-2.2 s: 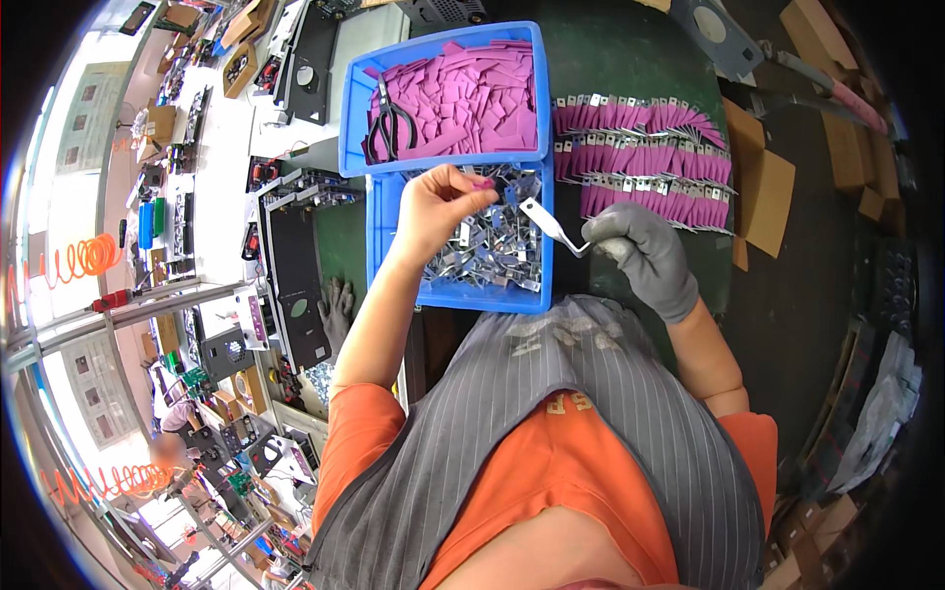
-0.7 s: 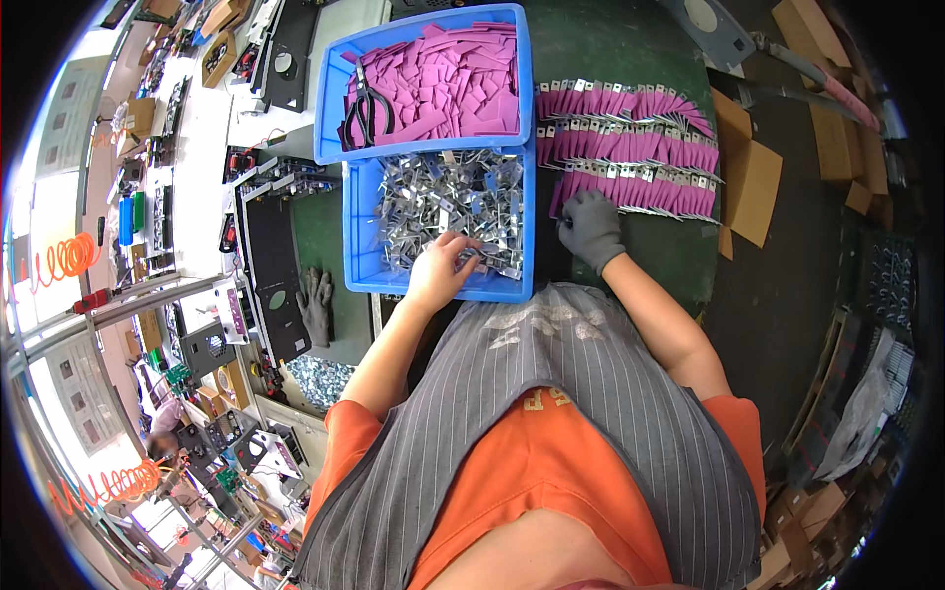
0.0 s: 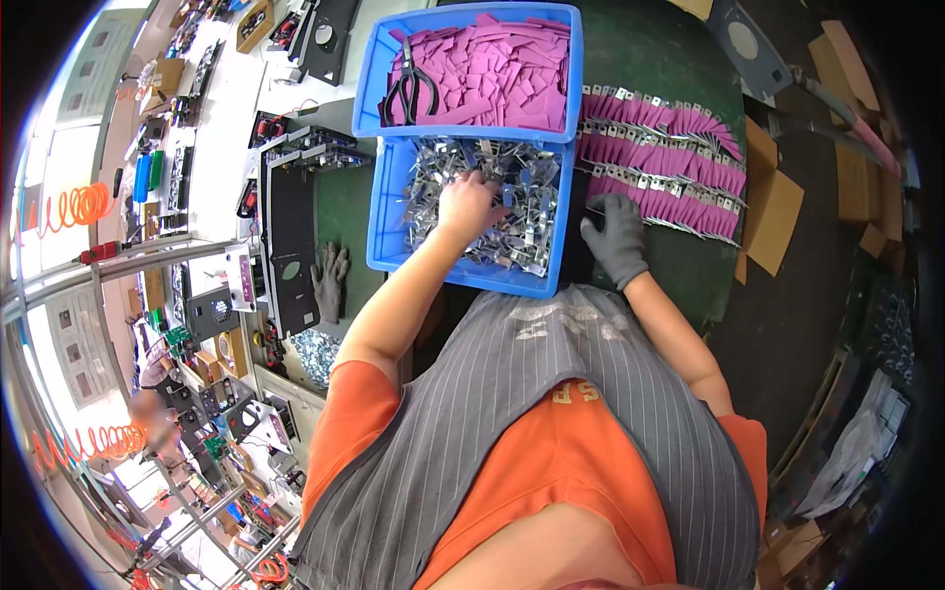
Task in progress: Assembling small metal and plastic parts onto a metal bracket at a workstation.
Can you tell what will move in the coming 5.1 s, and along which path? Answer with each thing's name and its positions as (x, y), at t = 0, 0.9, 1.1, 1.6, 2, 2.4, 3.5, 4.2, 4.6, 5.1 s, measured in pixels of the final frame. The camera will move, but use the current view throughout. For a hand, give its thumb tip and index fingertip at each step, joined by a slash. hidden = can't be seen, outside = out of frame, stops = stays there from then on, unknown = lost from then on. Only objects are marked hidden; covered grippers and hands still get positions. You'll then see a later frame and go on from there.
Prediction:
bent metal bracket: hidden (550, 251) (551, 251) (550, 252) (574, 246) (558, 257) (547, 241) (584, 196) (590, 196) hidden
pink plastic sleeve: hidden hidden hidden (423, 51) (512, 196) (531, 218) (535, 238) (585, 191) (590, 192) hidden
left hand: (502, 207)/(495, 196) (477, 126)/(474, 120) (445, 90)/(444, 83) (431, 48)/(433, 48) (515, 200)/(511, 194) (531, 222)/(521, 214) (547, 268)/(544, 253) (535, 265)/(543, 251) (503, 227)/(510, 218) (506, 186)/(501, 183)
right hand: (592, 220)/(600, 202) (560, 248)/(546, 238) (559, 250)/(545, 240) (560, 251)/(544, 241) (608, 251)/(592, 224) (598, 277)/(580, 256) (567, 250)/(567, 233) (588, 215)/(594, 203) (599, 218)/(603, 203) (584, 220)/(589, 199)

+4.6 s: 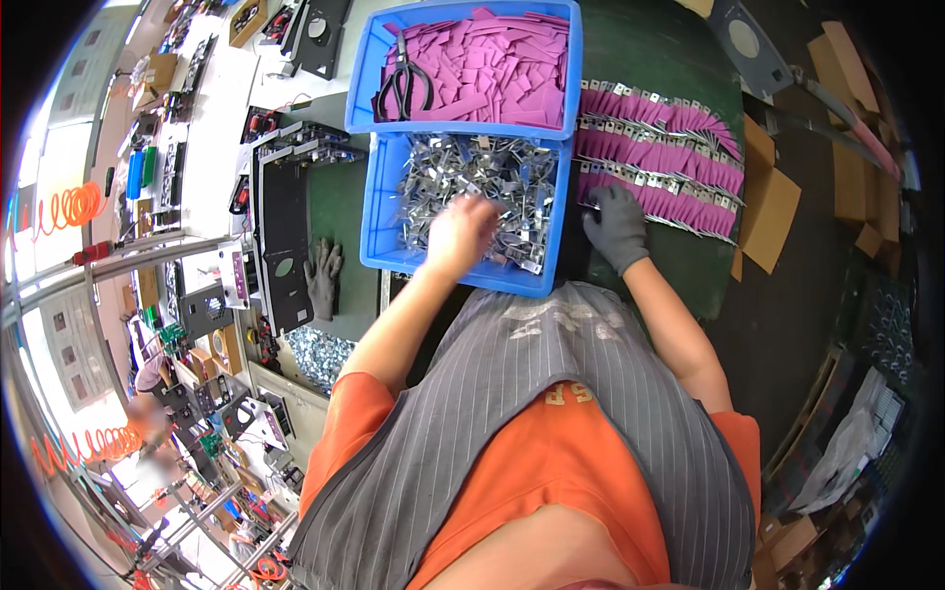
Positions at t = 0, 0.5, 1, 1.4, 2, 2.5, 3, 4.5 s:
bent metal bracket: hidden (506, 203) (576, 180) (598, 193) (616, 189) (620, 234) (615, 276) (725, 268)
pink plastic sleeve: hidden hidden hidden hidden (501, 62) (538, 188) (554, 250) (726, 265)
left hand: (496, 224)/(503, 214) (499, 183)/(495, 179) (492, 171)/(483, 152) (516, 94)/(508, 87) (507, 64)/(514, 58) (545, 201)/(534, 187) (564, 260)/(575, 241) (558, 280)/(564, 277)
right hand: (593, 214)/(598, 199) (579, 218)/(584, 196) (587, 209)/(572, 196) (612, 225)/(600, 209) (630, 216)/(621, 197) (638, 267)/(624, 259) (631, 282)/(618, 274) (603, 236)/(613, 209)

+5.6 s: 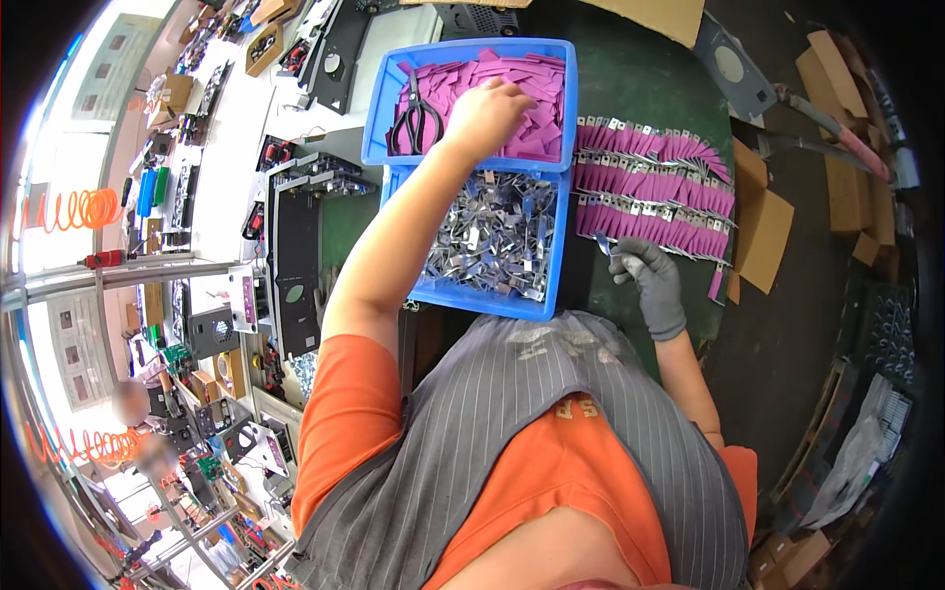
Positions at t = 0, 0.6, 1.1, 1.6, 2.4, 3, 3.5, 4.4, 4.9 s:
bent metal bracket: (605, 246) (621, 253) (599, 285) (608, 263) (714, 288) stops
pink plastic sleeve: hidden (561, 196) (567, 248) (607, 258) (714, 285) stops
bent metal bracket: hidden hidden hidden hidden hidden (529, 250) (552, 286) (580, 268) (593, 282)
pink plastic sleeve: hidden hidden hidden hidden hidden hidden hidden (538, 197) (562, 242)
left hand: (524, 115)/(531, 105) (548, 200)/(545, 193) (561, 252)/(556, 241) (579, 286)/(589, 260) (525, 271)/(529, 261) (536, 248)/(523, 246) (481, 132)/(481, 122) (527, 207)/(524, 205) (550, 252)/(542, 241)
right hand: (631, 259)/(622, 247) (655, 269)/(647, 245) (639, 294)/(630, 274) (635, 294)/(634, 281) (707, 301)/(728, 279) (593, 275)/(603, 236) (561, 289)/(546, 273) (601, 281)/(590, 259) (620, 308)/(606, 287)

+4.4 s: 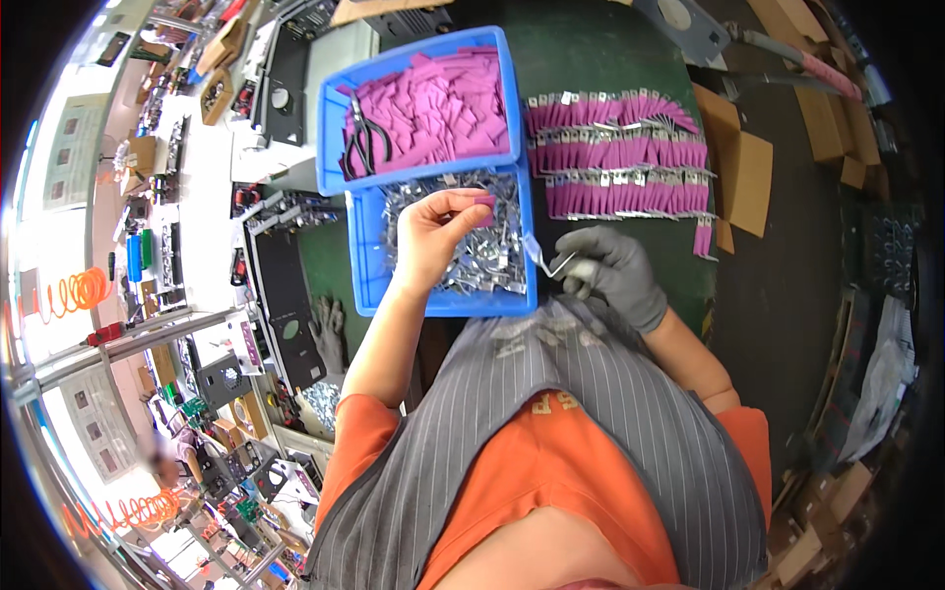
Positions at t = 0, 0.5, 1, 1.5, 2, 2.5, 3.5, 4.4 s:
bent metal bracket: (543, 264) (545, 282) (544, 276) (554, 257) (693, 262) stops
pink plastic sleeve: (484, 202) (516, 241) (524, 270) (552, 253) (693, 259) stops
bent metal bracket: hidden hidden hidden hidden hidden (513, 245) (557, 266) (565, 264)
left hand: (487, 208)/(485, 207) (519, 248)/(509, 239) (531, 279)/(543, 230) (534, 276)/(537, 216) (475, 250)/(477, 235) (499, 250)/(505, 240) (403, 126)/(406, 121) (456, 139)/(445, 115)
right hand: (576, 268)/(561, 247) (593, 296)/(574, 277) (581, 258)/(561, 243) (593, 277)/(592, 261) (701, 272)/(709, 258) (581, 252)/(579, 213) (575, 271)/(562, 266) (578, 262)/(566, 255)

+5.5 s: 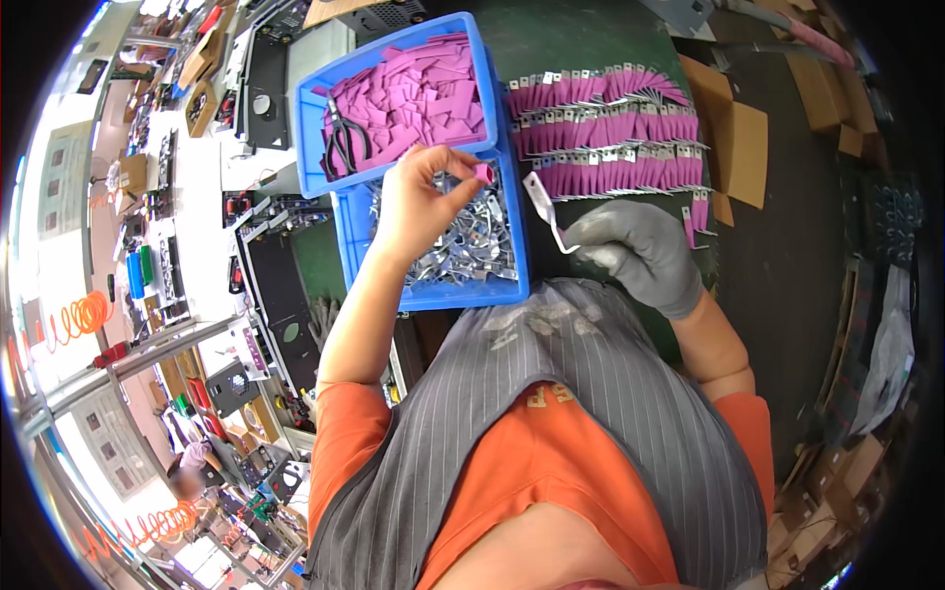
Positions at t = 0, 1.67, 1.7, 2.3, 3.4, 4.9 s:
bent metal bracket: (551, 218) (683, 230) (683, 225) stops
pink plastic sleeve: (483, 173) (684, 227) (683, 223) stops
bent metal bracket: hidden hidden hidden hidden (496, 272) (548, 248)
left hand: (477, 179)/(464, 177) (535, 269)/(542, 252) (533, 270)/(541, 252) (491, 196)/(475, 195) (476, 104)/(459, 98) (516, 237)/(516, 217)
right hand: (596, 250)/(581, 238) (693, 251)/(702, 236) (693, 248)/(701, 233) (614, 220)/(619, 198) (523, 280)/(492, 245) (607, 260)/(590, 255)

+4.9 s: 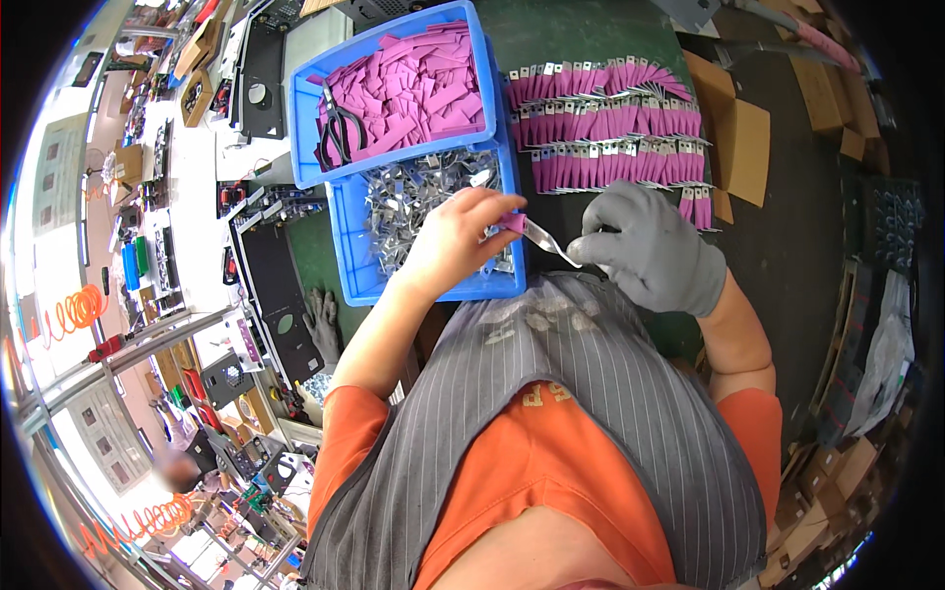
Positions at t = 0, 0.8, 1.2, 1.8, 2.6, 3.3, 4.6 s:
bent metal bracket: (546, 242) (565, 233) (674, 224) stops
pink plastic sleeve: (511, 223) (563, 230) (674, 222) stops
bent metal bracket: hidden hidden hidden (491, 263) (533, 226) (552, 242) (668, 215)
pink plastic sleeve: hidden hidden hidden hidden (438, 102) (516, 220) (669, 212)
left hand: (513, 229)/(513, 209) (534, 255)/(527, 242) (498, 266)/(474, 262) (502, 282)/(493, 271) (449, 101)/(444, 95) (513, 225)/(515, 204) (525, 252)/(530, 232)
right hand: (606, 255)/(589, 250) (603, 264)/(601, 249) (682, 238)/(690, 223) (520, 279)/(491, 244) (566, 248)/(547, 231) (608, 236)/(583, 216) (680, 240)/(692, 225)

